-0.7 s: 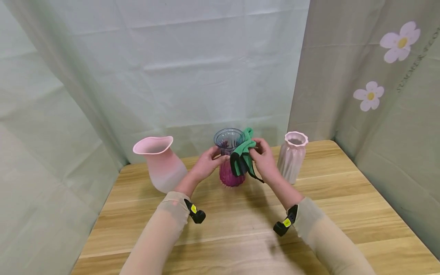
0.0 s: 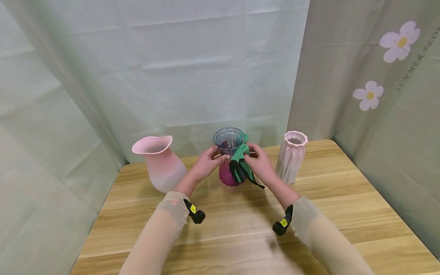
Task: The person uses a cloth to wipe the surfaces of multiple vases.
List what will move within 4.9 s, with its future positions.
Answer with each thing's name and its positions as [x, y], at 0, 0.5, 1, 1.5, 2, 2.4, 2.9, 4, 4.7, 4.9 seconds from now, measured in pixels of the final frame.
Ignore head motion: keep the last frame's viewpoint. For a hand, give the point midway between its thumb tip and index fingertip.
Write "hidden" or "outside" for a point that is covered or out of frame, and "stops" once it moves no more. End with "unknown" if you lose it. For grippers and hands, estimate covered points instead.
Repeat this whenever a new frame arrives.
green cloth with black trim: [241, 162] [244, 173] [242, 169] [242, 155] [246, 155] [255, 157] [256, 158] [255, 158] [240, 155] [239, 155]
right hand: [237, 151] [239, 164] [237, 160] [239, 147] [246, 146] [255, 149] [255, 150] [255, 149] [238, 146] [237, 146]

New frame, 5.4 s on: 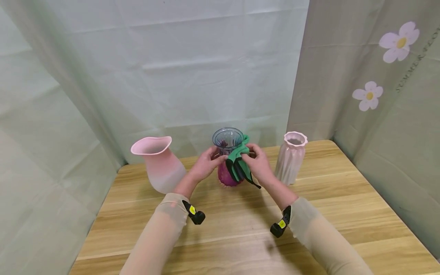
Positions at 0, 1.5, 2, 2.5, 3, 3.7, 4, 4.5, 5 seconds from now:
green cloth with black trim: [238, 161] [238, 164] [241, 154] [238, 161] [243, 174] [238, 159] [240, 155] [249, 154] [255, 157]
right hand: [235, 152] [235, 154] [239, 146] [235, 152] [239, 166] [236, 151] [238, 147] [247, 147] [253, 149]

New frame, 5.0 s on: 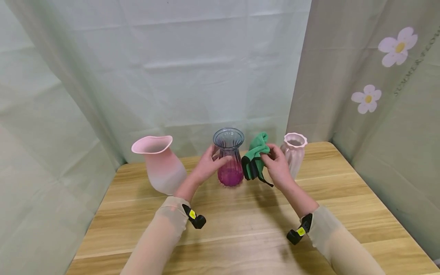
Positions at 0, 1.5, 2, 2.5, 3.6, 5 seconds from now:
green cloth with black trim: [255, 157] [253, 157] [241, 154] [240, 157] [243, 171] [240, 163]
right hand: [254, 150] [252, 149] [239, 145] [236, 147] [238, 160] [237, 154]

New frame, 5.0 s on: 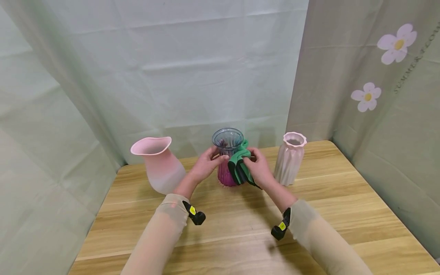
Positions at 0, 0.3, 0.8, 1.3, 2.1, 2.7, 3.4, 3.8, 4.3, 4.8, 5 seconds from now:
green cloth with black trim: [240, 163] [243, 174] [242, 171] [241, 155] [254, 157] [255, 158] [256, 158] [256, 158] [252, 155] [243, 155] [242, 158]
right hand: [236, 155] [238, 165] [238, 162] [238, 147] [253, 149] [255, 150] [255, 150] [255, 150] [251, 147] [238, 145] [237, 150]

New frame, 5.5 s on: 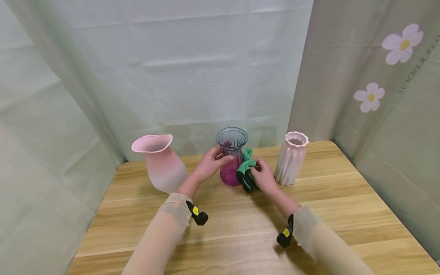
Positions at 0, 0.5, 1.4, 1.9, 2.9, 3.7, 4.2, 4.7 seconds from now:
green cloth with black trim: [247, 172] [244, 166] [246, 152] [244, 163] [243, 162] [253, 154] [257, 156] [258, 157]
right hand: [242, 165] [241, 157] [244, 143] [240, 153] [241, 151] [252, 146] [256, 148] [257, 148]

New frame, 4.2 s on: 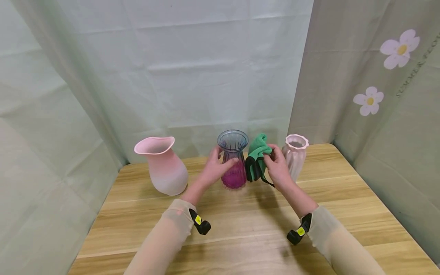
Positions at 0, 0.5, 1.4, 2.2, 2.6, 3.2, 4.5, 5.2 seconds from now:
green cloth with black trim: [257, 158] [258, 159] [256, 156] [244, 158] [246, 173] [245, 173] [244, 159] [247, 175]
right hand: [257, 150] [258, 150] [255, 147] [239, 148] [241, 163] [242, 163] [240, 149] [242, 166]

